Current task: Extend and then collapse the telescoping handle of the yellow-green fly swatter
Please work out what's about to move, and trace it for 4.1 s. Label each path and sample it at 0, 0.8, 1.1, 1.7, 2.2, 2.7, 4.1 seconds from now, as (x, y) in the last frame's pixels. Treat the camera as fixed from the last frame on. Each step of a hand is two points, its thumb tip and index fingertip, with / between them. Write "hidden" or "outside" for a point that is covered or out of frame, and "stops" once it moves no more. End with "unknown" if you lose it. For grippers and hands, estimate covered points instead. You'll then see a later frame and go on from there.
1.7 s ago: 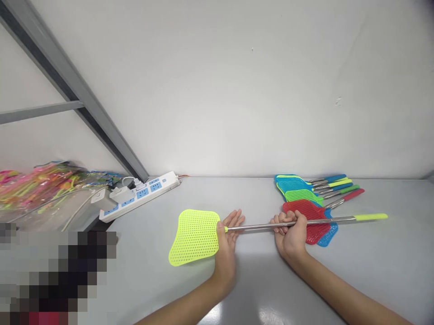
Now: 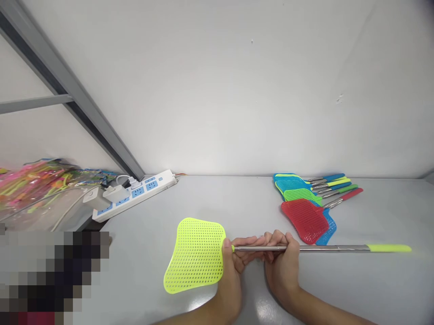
left hand: (229, 238)/(256, 241) (227, 239)/(255, 240) (226, 235)/(251, 235) (226, 233)/(249, 234) (225, 232)/(248, 233) (224, 231)/(247, 232) (233, 240)/(258, 235)
right hand: (283, 232)/(276, 252) (280, 228)/(273, 245) (279, 226)/(272, 243) (278, 225)/(270, 242) (277, 225)/(271, 241) (276, 224)/(269, 241) (259, 236)/(244, 276)

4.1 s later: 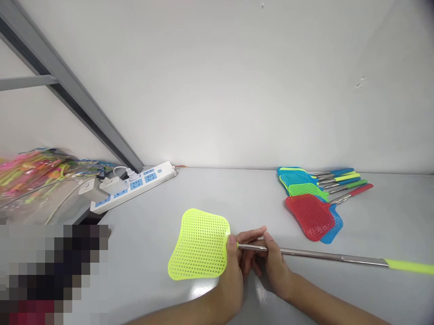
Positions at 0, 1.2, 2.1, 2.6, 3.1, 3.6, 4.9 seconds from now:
yellow-green telescoping fly swatter: (201, 244) (205, 253) (200, 245) (199, 249) (202, 250) (204, 238) (202, 237)
left hand: (233, 236)/(259, 230) (240, 237)/(252, 224) (233, 229)/(254, 225) (234, 232)/(257, 227) (241, 233)/(257, 225) (238, 228)/(259, 224) (244, 227)/(257, 221)
right hand: (261, 232)/(244, 271) (251, 232)/(252, 270) (268, 220)/(274, 249) (265, 224)/(271, 256) (263, 224)/(265, 261) (263, 221)/(261, 255) (256, 220)/(261, 251)

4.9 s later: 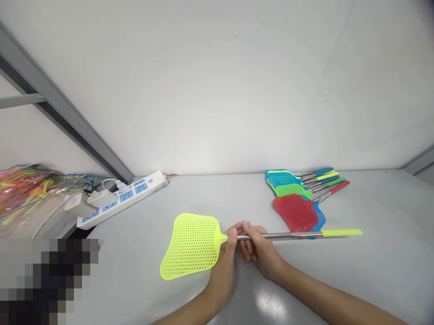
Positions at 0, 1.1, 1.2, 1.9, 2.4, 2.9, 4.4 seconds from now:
yellow-green telescoping fly swatter: (193, 244) (194, 231) (192, 230) (190, 219) stops
left hand: (234, 231)/(246, 224) (234, 227)/(243, 224) (232, 226)/(239, 222) (210, 215)/(223, 214) (213, 216)/(223, 218) (211, 215)/(219, 219) (208, 213)/(215, 219)
right hand: (245, 223)/(251, 253) (253, 221)/(259, 243) (258, 218)/(264, 240) (287, 204)/(286, 224) (286, 200)/(287, 217) (282, 201)/(278, 212) (270, 212)/(273, 228)

